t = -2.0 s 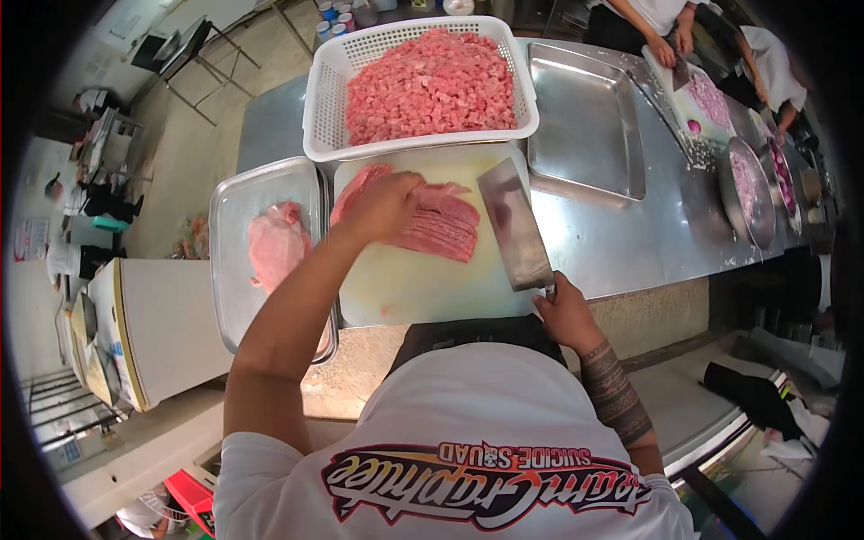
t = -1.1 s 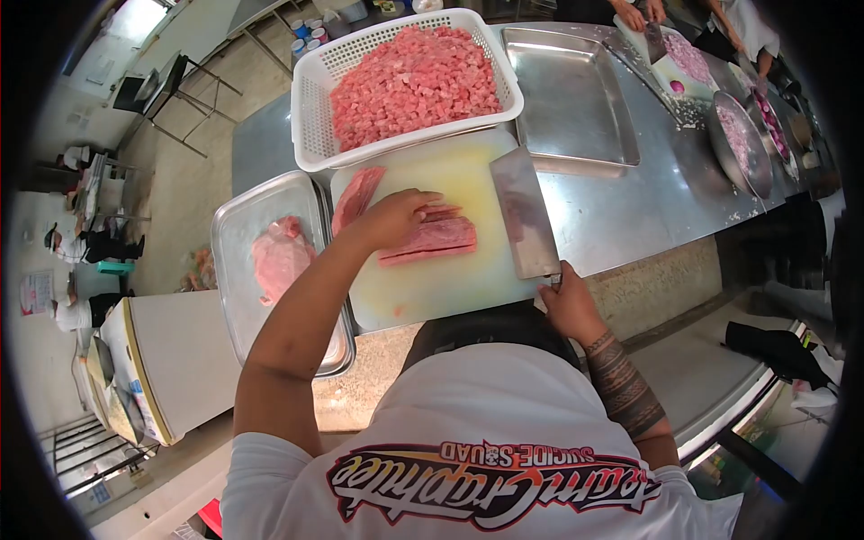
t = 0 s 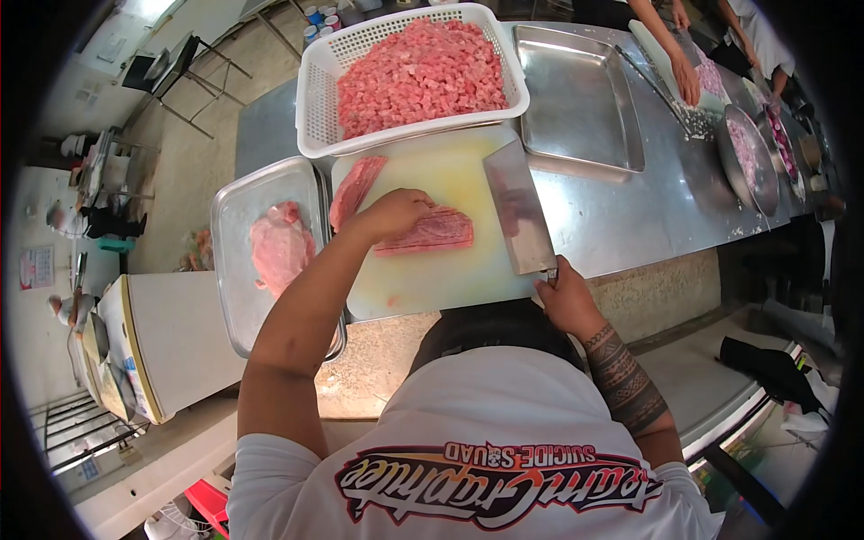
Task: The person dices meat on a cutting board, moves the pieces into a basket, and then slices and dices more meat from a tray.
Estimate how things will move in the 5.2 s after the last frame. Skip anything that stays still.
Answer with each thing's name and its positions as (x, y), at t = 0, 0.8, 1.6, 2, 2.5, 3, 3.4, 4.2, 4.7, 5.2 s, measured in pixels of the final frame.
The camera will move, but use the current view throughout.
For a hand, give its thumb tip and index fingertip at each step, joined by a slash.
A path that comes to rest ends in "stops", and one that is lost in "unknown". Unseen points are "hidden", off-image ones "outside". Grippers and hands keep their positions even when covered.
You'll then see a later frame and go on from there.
steel cleaver: (520, 209) (509, 210) (509, 198) (523, 203) (522, 199) (483, 212) (461, 213) (481, 209) (465, 217) (482, 216)
bunch of sliced raw meat: (425, 231) (448, 234) (469, 228) (465, 235) (457, 220) (436, 229) (450, 221) stops
left hand: (423, 208)/(428, 206) (429, 256)/(451, 233) (445, 245)/(468, 213) (450, 245)/(483, 206) (444, 238)/(472, 213) (405, 253)/(383, 231) (450, 249)/(436, 230) (433, 238)/(441, 213) (445, 236)/(418, 208) (440, 231)/(424, 201)
right hand: (539, 284)/(554, 263) (543, 283)/(551, 264) (550, 266)/(546, 243) (550, 276)/(555, 260) (546, 277)/(552, 262) (538, 277)/(534, 255) (519, 282)/(516, 259) (532, 278)/(533, 257) (527, 286)/(526, 271) (544, 280)/(545, 264)

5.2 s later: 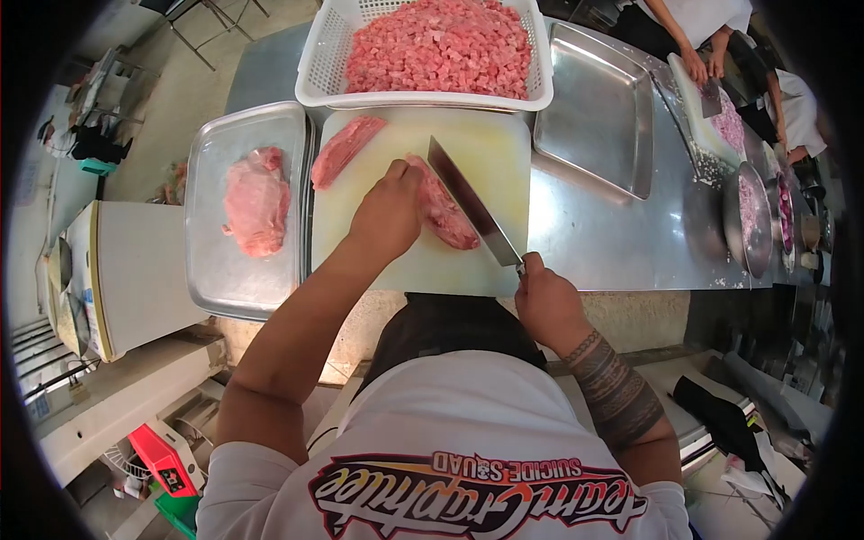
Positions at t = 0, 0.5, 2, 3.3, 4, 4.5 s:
steel cleaver: (474, 204) (467, 217) (459, 193) (419, 179) (447, 175) (527, 210)
left hand: (427, 211)/(417, 176) (430, 211)/(419, 171) (431, 222)/(418, 177) (430, 220)/(413, 179) (433, 218)/(414, 182) (412, 151)/(416, 141)
right hand: (524, 285)/(528, 269) (526, 316)/(527, 295) (522, 298)/(526, 281) (478, 257)/(476, 240) (504, 246)/(510, 222) (546, 304)/(557, 288)

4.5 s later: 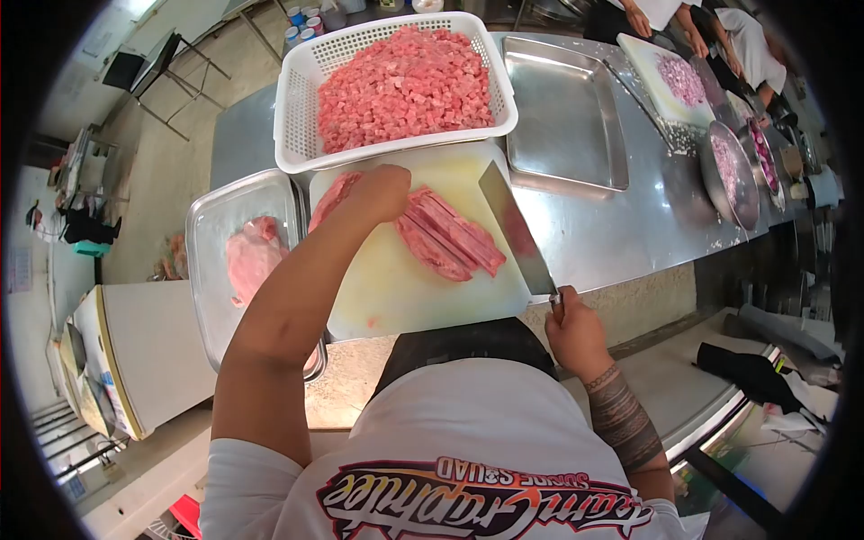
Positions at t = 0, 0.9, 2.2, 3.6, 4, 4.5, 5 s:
steel cleaver: (516, 231) (521, 235) (518, 226) (431, 250) (413, 236) (436, 214) (449, 270)
left hand: (398, 198)/(399, 187) (449, 192)/(448, 185) (433, 188)/(439, 176) (426, 264)/(410, 241) (430, 260)/(407, 237) (432, 264)/(407, 244) (425, 262)/(410, 242)
right hand: (552, 315)/(559, 298) (541, 319)/(552, 308) (554, 304)/(558, 284) (502, 313)/(500, 299) (485, 292)/(481, 280) (515, 288)/(516, 274) (526, 347)/(526, 332)

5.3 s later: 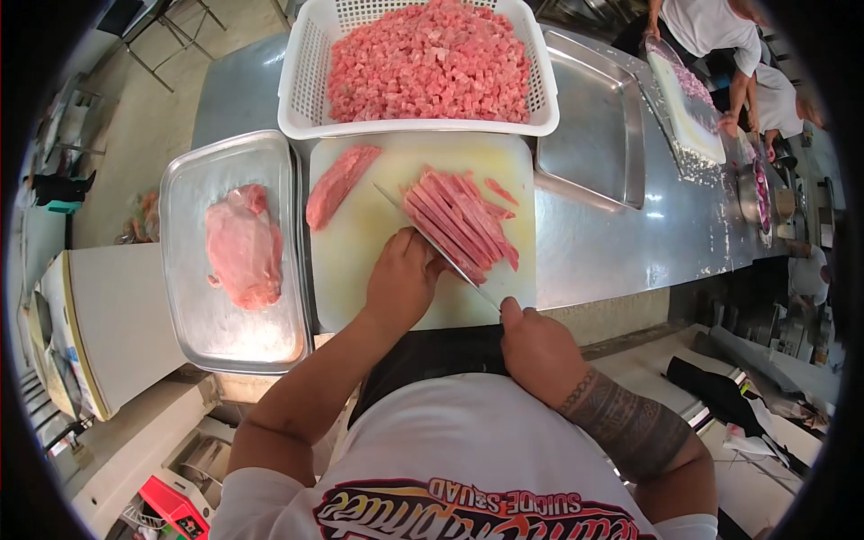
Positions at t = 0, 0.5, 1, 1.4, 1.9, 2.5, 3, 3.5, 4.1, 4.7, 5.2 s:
steel cleaver: (437, 247) (447, 251) (441, 202) (517, 195) (531, 234) (489, 252) (465, 240) (446, 251) (436, 244) (446, 255) (470, 265)
thick raw meat slice: hidden hidden hidden hidden hidden hidden (348, 274) (290, 281) (308, 290) (425, 256) (430, 262)
left hand: (441, 260)/(435, 247) (442, 262)/(427, 243) (446, 263)/(424, 240) (435, 273)/(441, 248) (430, 257)/(442, 244) (417, 284)/(437, 255) (363, 284)/(341, 264) (284, 280)/(280, 272) (307, 285)/(303, 276) (430, 255)/(376, 235) (420, 261)/(406, 237)
right hand: (516, 331)/(515, 321) (511, 331)/(510, 316) (508, 265)/(509, 238) (576, 295)/(581, 277) (555, 327)/(565, 316) (529, 337)/(538, 324) (515, 328)/(525, 313) (500, 314)/(508, 304) (493, 308)/(503, 294) (505, 319)/(516, 309) (537, 334)/(549, 324)

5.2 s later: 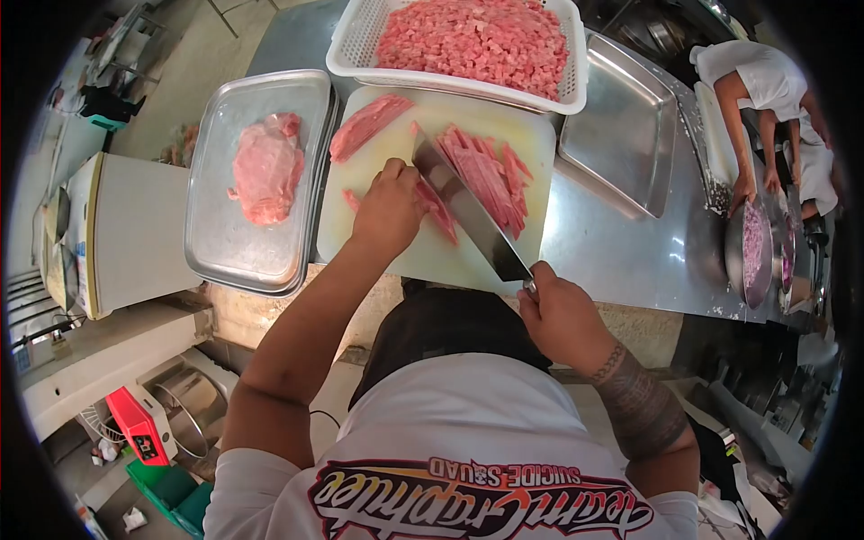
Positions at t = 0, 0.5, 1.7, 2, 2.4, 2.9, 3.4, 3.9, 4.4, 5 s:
steel cleaver: (468, 209) (437, 193) (529, 174) (504, 173) (491, 173) (513, 178) (498, 173) (516, 149) (425, 226) (393, 224)
bunch of sliced raw meat: (483, 178) (483, 178) (483, 178) (475, 180) (463, 168) (470, 180) stops
small raw meat strip: (351, 200) (351, 200) (351, 200) (351, 200) (351, 200) (351, 200) (351, 200) (368, 221) (378, 218) (383, 225)
left hand: (425, 205)/(416, 178) (426, 209)/(408, 184) (433, 205)/(385, 180) (472, 181)/(423, 161) (486, 176)/(443, 148) (419, 119)/(418, 115) (442, 146)/(434, 141) (355, 203)/(370, 189) (375, 218)/(370, 196) (379, 223)/(375, 213)
right hand: (524, 296)/(539, 290) (499, 278)/(509, 265) (570, 265)/(576, 253) (552, 256)/(554, 246) (536, 265)/(541, 253) (558, 259)/(560, 248) (544, 256)/(546, 247) (552, 273)/(562, 261) (483, 310)/(491, 300) (463, 288)/(466, 270)

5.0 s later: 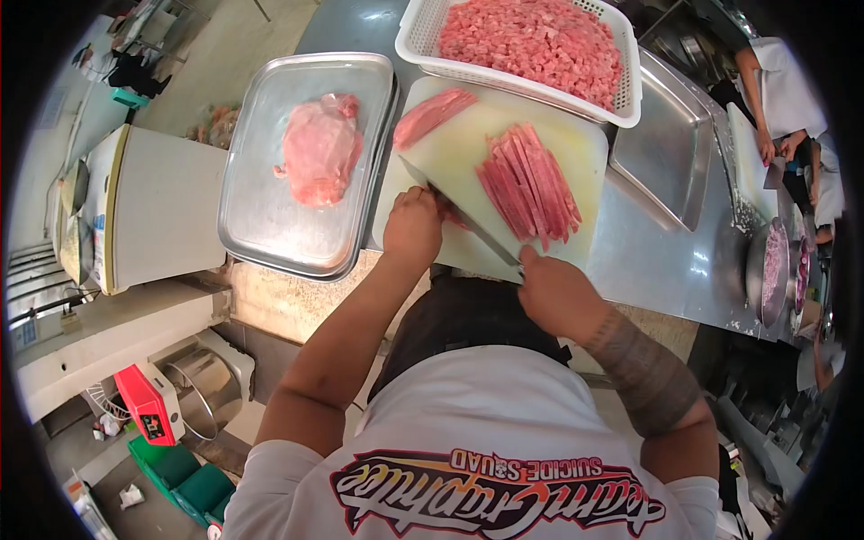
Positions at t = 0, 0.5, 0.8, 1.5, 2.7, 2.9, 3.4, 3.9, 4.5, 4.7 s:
steel cleaver: (462, 216) (492, 210) (530, 190) (513, 226) (587, 223) (582, 201) (579, 192) (582, 189) (577, 181) (581, 182)
bunch of sliced raw meat: (528, 185) (528, 185) (528, 185) (541, 193) (512, 195) (515, 194) (494, 195) stops
left hand: (440, 214)/(436, 204) (442, 216)/(439, 195) (437, 224)/(439, 214) (541, 157)/(553, 143) (511, 237)/(509, 169) (519, 219)/(505, 154) (516, 247)/(512, 158) (491, 244)/(476, 157) (503, 244)/(498, 154) (517, 244)/(509, 155)
right hand: (526, 283)/(530, 267) (548, 285)/(552, 273) (582, 283)/(588, 272) (553, 312)/(563, 305) (588, 307)/(595, 306) (592, 286)/(599, 279) (598, 272)/(607, 268) (600, 268)/(608, 266) (595, 263)/(603, 253) (599, 266)/(606, 244)

